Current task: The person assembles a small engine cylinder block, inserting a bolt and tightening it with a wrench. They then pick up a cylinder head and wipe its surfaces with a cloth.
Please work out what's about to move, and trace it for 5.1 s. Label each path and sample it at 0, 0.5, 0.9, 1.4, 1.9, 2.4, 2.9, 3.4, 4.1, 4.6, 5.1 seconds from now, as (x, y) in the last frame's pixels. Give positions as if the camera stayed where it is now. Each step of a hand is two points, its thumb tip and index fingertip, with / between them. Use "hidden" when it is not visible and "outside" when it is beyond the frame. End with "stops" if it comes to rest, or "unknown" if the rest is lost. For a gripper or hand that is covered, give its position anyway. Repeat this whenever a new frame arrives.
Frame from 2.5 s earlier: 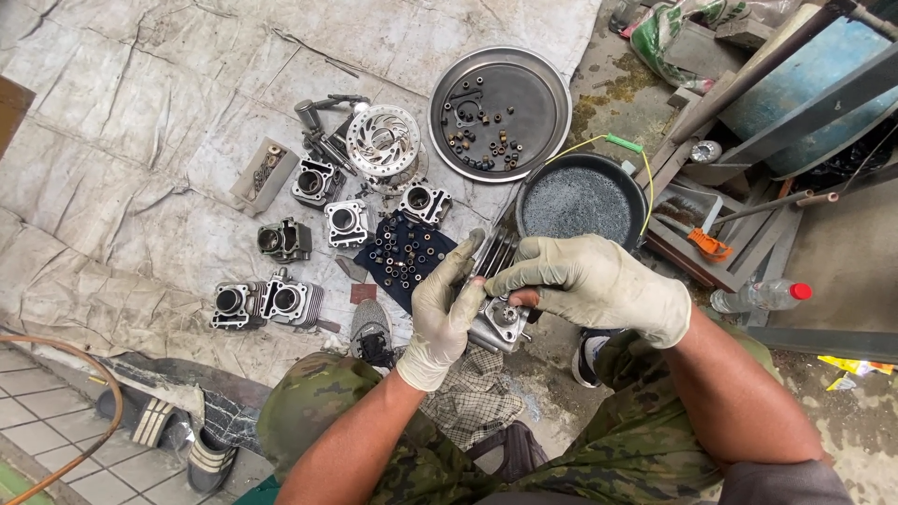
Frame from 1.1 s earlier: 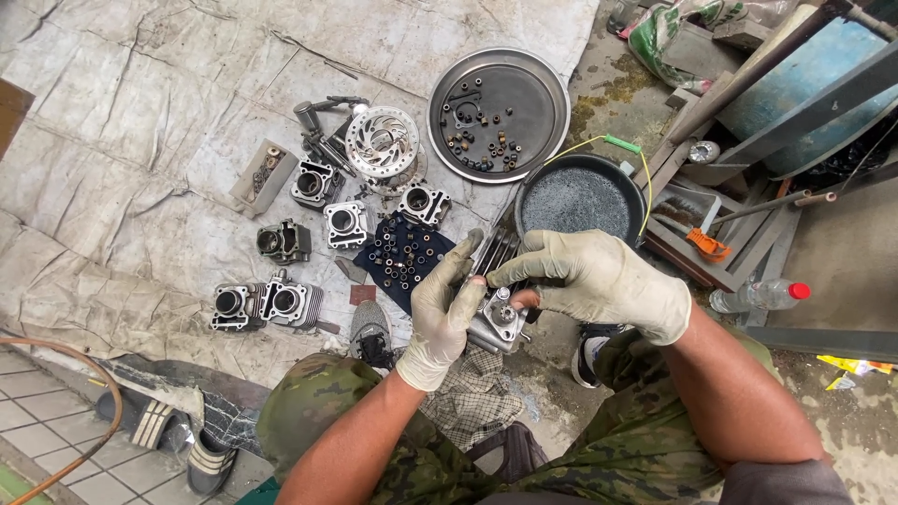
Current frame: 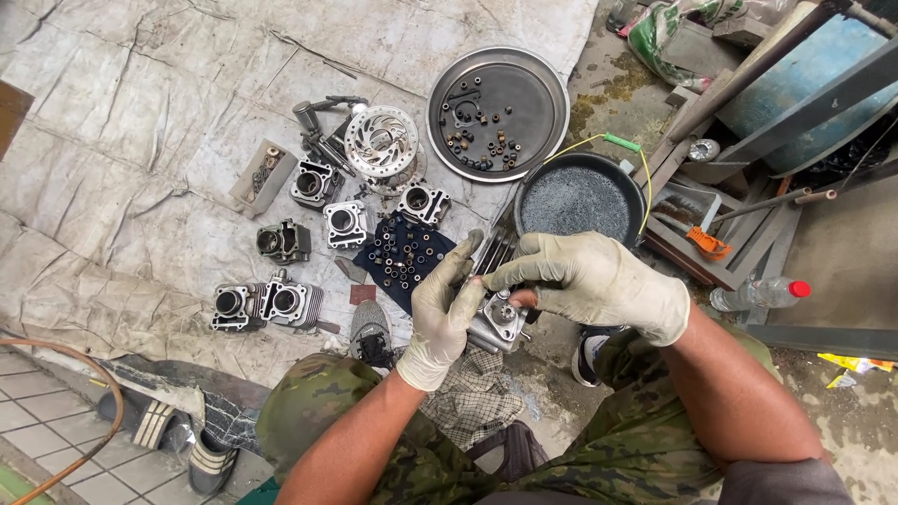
finned metal engine cylinder block: (498, 289) (498, 289) (498, 289) (497, 289) (498, 289) (499, 289) (499, 289) (499, 289) (490, 282) (477, 273) (445, 256)
small metal chain tensioner: (504, 313) (505, 311) (505, 310) (504, 311) (505, 310) (506, 311) (505, 311) (508, 313) (493, 295) (484, 283) (504, 247)
small silver bolt: (504, 293) (505, 292) (505, 292) (504, 291) (505, 292) (506, 292) (507, 292) (506, 293) (555, 225) hidden hidden
left hand: (481, 279)/(474, 236) (483, 278)/(475, 236) (482, 278)/(474, 236) (482, 277)/(474, 234) (481, 277)/(475, 235) (485, 277)/(477, 236) (483, 277)/(477, 235) (485, 277)/(479, 237) (469, 269)/(458, 229) (459, 261)/(449, 226) (421, 247)/(407, 211)
right hand: (504, 296)/(490, 285) (504, 296)/(492, 281) (508, 290)/(491, 278) (509, 295)/(493, 282) (507, 293)/(488, 276) (506, 298)/(495, 281) (509, 296)/(497, 283) (507, 295)/(497, 288) (555, 212)/(522, 221) (469, 296)/(474, 267) (508, 228)/(506, 225)

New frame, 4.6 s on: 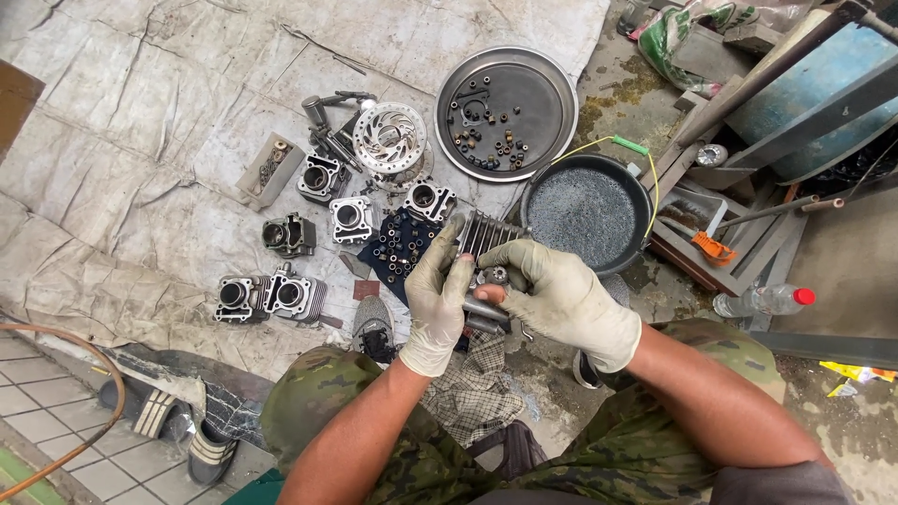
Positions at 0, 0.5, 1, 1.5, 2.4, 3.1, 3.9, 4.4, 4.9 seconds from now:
finned metal engine cylinder block: (485, 269) (454, 251) (415, 231) (389, 234) (372, 232) (374, 231) (369, 230) (357, 229) (294, 251)
small metal chain tensioner: (494, 278) (515, 242) (514, 270) (524, 300) (484, 246) stops
left hand: (468, 256)/(458, 221) (431, 241)/(418, 205) (386, 221)/(368, 194) (353, 230)/(335, 204) (329, 233)/(322, 217) (331, 231)/(327, 215) (327, 230)/(319, 214) (313, 224)/(303, 209) (239, 258)/(231, 239)
right hand: (477, 292)/(482, 263) (519, 225)/(516, 222) (507, 277)/(510, 273) (520, 299)/(524, 296) (486, 247)/(484, 242) (497, 249)/(493, 243) (492, 265)/(488, 251) (490, 298)/(487, 298) (455, 319)/(457, 315)

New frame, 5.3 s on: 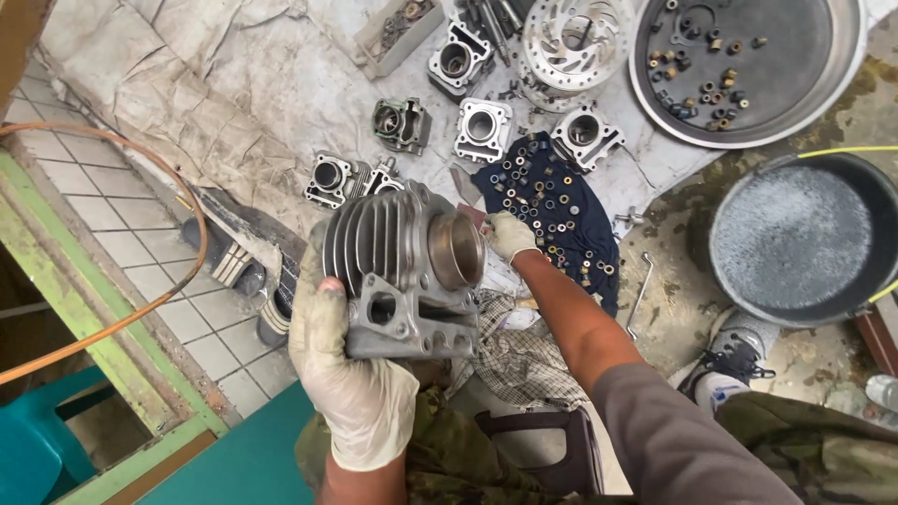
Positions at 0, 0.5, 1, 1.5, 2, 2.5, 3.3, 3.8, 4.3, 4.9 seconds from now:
finned metal engine cylinder block: (403, 272) (394, 290) (411, 278) (426, 265) (761, 438) outside outside outside outside outside
reddish-brown sandpaper piece: (471, 217) (471, 217) (455, 227) (518, 219) outside outside outside outside outside hidden
left hand: (326, 295)/(333, 285) (318, 303)/(304, 270) (344, 279)/(332, 237) (360, 264)/(346, 238) (713, 424)/(724, 359) outside outside outside outside outside
right hand: (485, 228)/(484, 221) (480, 216)/(485, 207) (459, 224)/(459, 222) (520, 204)/(522, 182) outside outside outside outside outside outside

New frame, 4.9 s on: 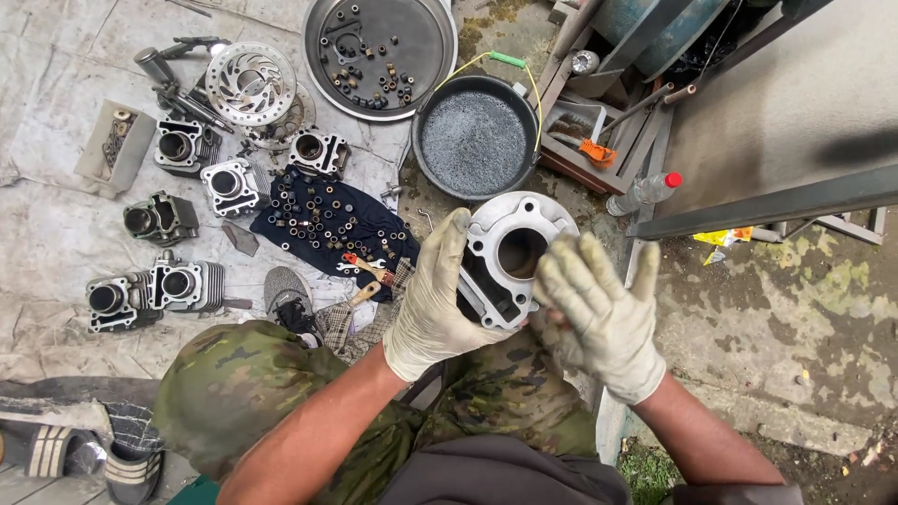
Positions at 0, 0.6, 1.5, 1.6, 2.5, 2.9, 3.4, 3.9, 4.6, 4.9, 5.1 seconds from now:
reddish-brown sandpaper piece: hidden hidden hidden hidden hidden (494, 339) (493, 337) (480, 319) (492, 345) (502, 337) (544, 277)
left hand: (524, 312)/(460, 214) (525, 314)/(463, 221) (527, 312)/(433, 238) (529, 306)/(434, 232) (531, 311)/(440, 241) (514, 310)/(419, 226) (508, 303)/(424, 230) (493, 299)/(432, 235) (506, 301)/(418, 228) (509, 268)/(433, 212) (533, 308)/(422, 219)
right hand: (558, 307)/(538, 266) (542, 325)/(519, 279) (539, 319)/(509, 278) (543, 307)/(518, 260) (515, 292)/(489, 245) (509, 351)/(485, 312) (512, 349)/(485, 310) (494, 333)/(476, 287) (507, 358)/(487, 317) (518, 356)/(494, 309) (559, 301)/(541, 248)

